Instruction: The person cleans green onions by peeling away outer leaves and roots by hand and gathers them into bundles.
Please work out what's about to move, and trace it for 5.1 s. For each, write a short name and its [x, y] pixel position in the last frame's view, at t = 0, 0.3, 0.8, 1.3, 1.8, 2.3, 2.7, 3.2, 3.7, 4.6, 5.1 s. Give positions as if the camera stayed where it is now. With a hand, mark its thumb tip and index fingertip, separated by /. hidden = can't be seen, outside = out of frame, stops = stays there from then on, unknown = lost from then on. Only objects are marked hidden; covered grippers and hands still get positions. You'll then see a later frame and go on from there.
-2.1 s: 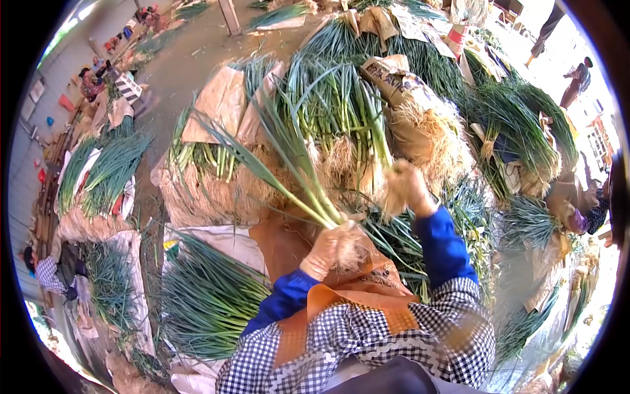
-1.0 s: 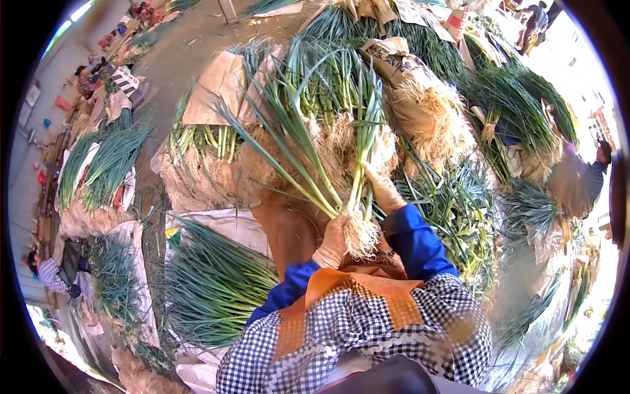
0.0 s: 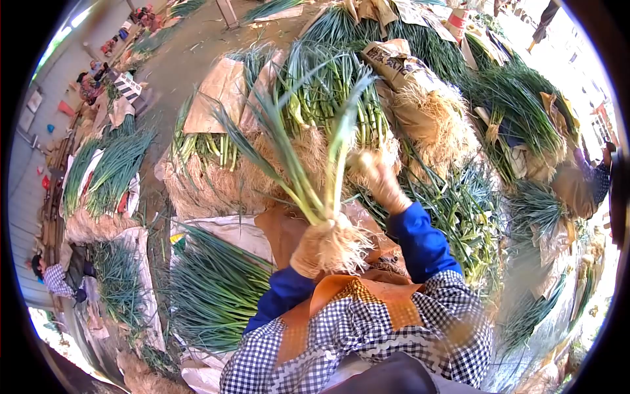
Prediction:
large bunch of green onions: [310, 182] [303, 160] [327, 187] [328, 177] [323, 185] [307, 159] [306, 165] [322, 184] [320, 178] [281, 149] [331, 186]
left hand: [329, 225]/[341, 217] [327, 196]/[336, 186] [370, 230]/[372, 226] [357, 222]/[362, 215] [356, 224]/[363, 221] [316, 222]/[324, 216] [354, 198]/[364, 186] [369, 222]/[376, 218] [359, 215]/[367, 211] [314, 194]/[319, 176] [381, 222]/[392, 213]
right hand: [365, 162]/[358, 154] [384, 135]/[392, 137] [370, 180]/[380, 180] [420, 215]/[427, 208] [367, 210]/[366, 204] [437, 205]/[443, 205] [387, 143]/[391, 148] [388, 187]/[385, 196] [419, 200]/[428, 210] [367, 133]/[377, 129] [394, 165]/[388, 161]

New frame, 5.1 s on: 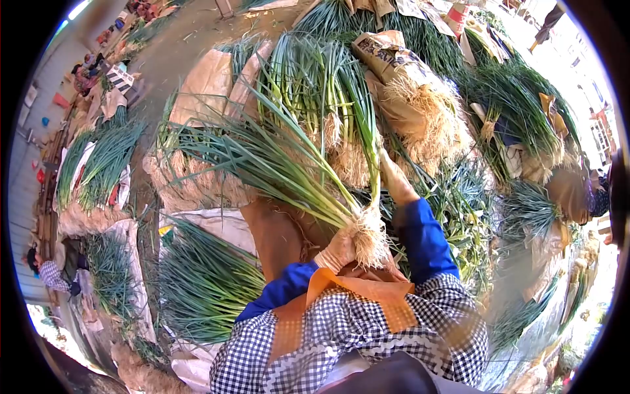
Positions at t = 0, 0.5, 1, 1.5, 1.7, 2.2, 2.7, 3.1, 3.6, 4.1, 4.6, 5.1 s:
large bunch of green onions: [310, 182] [299, 178] [293, 179] [295, 177] [289, 181] [290, 180] [296, 178] [302, 171] [290, 171] [221, 154] [286, 184] [288, 183]
left hand: [361, 221]/[373, 212] [358, 217]/[361, 209] [363, 214]/[365, 206] [342, 215]/[350, 204] [338, 216]/[344, 206] [356, 219]/[358, 207] [345, 214]/[350, 210] [355, 215]/[368, 205] [350, 211]/[359, 206] [262, 184]/[274, 156] [356, 220]/[353, 216] [346, 216]/[350, 210]
right hand: [377, 162]/[371, 157] [408, 211]/[420, 213] [353, 182]/[361, 183] [389, 188]/[382, 183] [351, 204]/[355, 206] [356, 201]/[354, 184] [377, 192]/[374, 194] [369, 197]/[368, 184] [365, 178]/[362, 181] [366, 147]/[367, 142] [352, 165]/[363, 173] [407, 202]/[413, 203]

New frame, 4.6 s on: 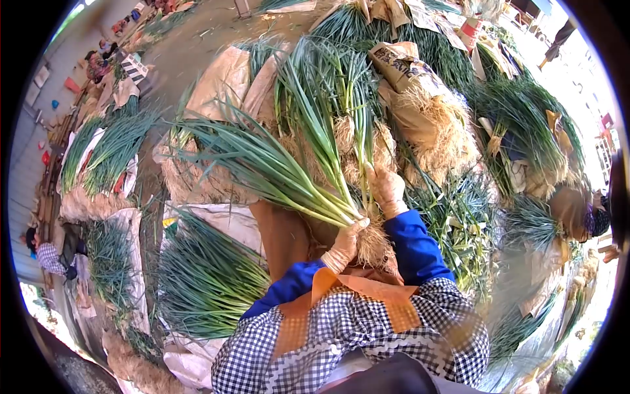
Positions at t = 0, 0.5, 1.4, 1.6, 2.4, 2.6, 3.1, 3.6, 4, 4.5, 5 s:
large bunch of green onions: [300, 182] [303, 181] [303, 181] [298, 181] [302, 181] [305, 182] [301, 182] [298, 180] [242, 154] [269, 173] [279, 177]
left hand: [366, 222]/[363, 218] [358, 217]/[362, 212] [352, 217]/[362, 212] [351, 216]/[357, 210] [353, 218]/[359, 213] [353, 217]/[361, 211] [347, 213]/[357, 209] [343, 217]/[350, 212] [273, 230]/[276, 168] [313, 211]/[319, 198] [320, 217]/[331, 202]
right hand: [366, 168]/[375, 177] [415, 208]/[421, 210] [380, 167]/[371, 173] [367, 173]/[363, 178] [391, 221]/[392, 226] [415, 223]/[423, 215] [375, 228]/[382, 230] [350, 183]/[347, 174] [379, 126]/[387, 128] [396, 132]/[406, 125] [409, 179]/[400, 183]

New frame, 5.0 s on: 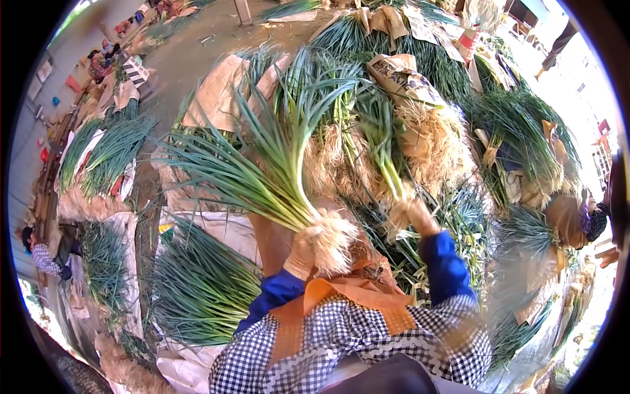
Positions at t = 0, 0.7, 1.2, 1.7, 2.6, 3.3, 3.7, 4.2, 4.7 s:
large bunch of green onions: [276, 187] [308, 198] [304, 200] [304, 192] [298, 192] [304, 197] [302, 199] stops
left hand: [316, 227]/[327, 212] [364, 239]/[364, 231] [358, 240]/[363, 233] [345, 232]/[357, 219] [340, 236]/[354, 220] [343, 237]/[354, 224] [349, 240]/[352, 230] [351, 240]/[349, 232] [349, 239]/[352, 225]
right hand: [404, 191]/[395, 194] [375, 174]/[379, 179] [402, 218]/[408, 210] [405, 240]/[413, 236] [369, 171]/[361, 177] [370, 209]/[363, 210] [363, 240]/[369, 242] [370, 204]/[369, 187] [399, 281]/[395, 285]

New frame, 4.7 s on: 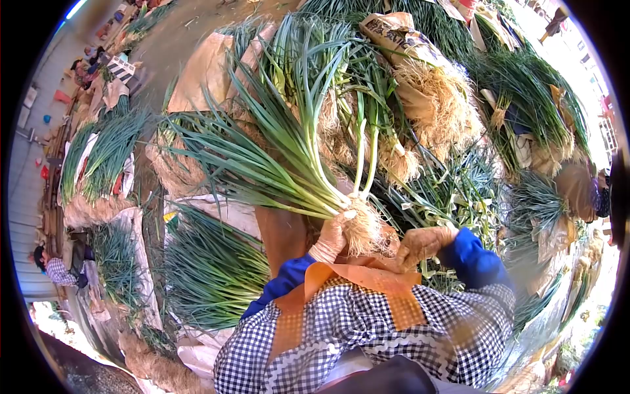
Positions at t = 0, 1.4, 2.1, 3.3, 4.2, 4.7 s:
large bunch of green onions: [298, 177] [200, 124] [69, 195] [223, 280] hidden hidden
small bunch of green onions: hidden hidden hidden [417, 97] [388, 145] [391, 138]
left hand: [352, 213]/[355, 197] [125, 201]/[145, 164] unknown
right hand: [407, 257]/[403, 261] [312, 122]/[317, 94] [330, 115]/[331, 91] [438, 140]/[437, 129] [398, 159]/[405, 153] [398, 174]/[404, 171]

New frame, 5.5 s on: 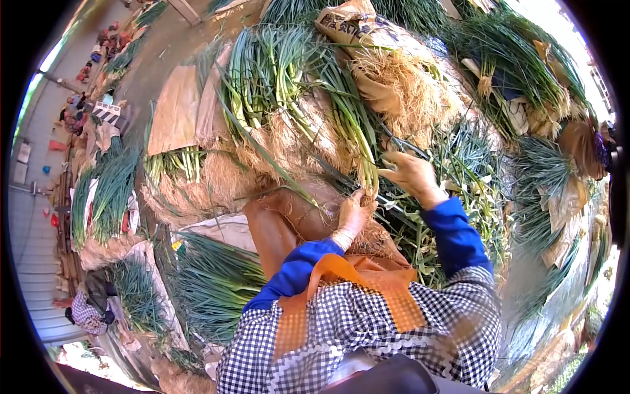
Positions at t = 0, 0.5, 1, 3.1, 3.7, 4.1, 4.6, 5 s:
small bunch of green onions: [360, 143] [360, 141] [357, 149] [331, 151] [324, 144] [268, 136] [281, 138] [336, 157]
left hand: [376, 202]/[369, 193] [377, 203]/[367, 195] [371, 199]/[370, 191] [331, 197]/[338, 197] [324, 201]/[329, 190] [279, 201]/[293, 186] [295, 192]/[300, 182] [355, 205]/[352, 205]
right hand: [380, 170]/[391, 156] [374, 164]/[380, 166] [434, 219]/[443, 215] [347, 205]/[341, 213] [339, 176]/[334, 180] [344, 163]/[344, 172] [373, 149]/[366, 154] [363, 196]/[373, 202]

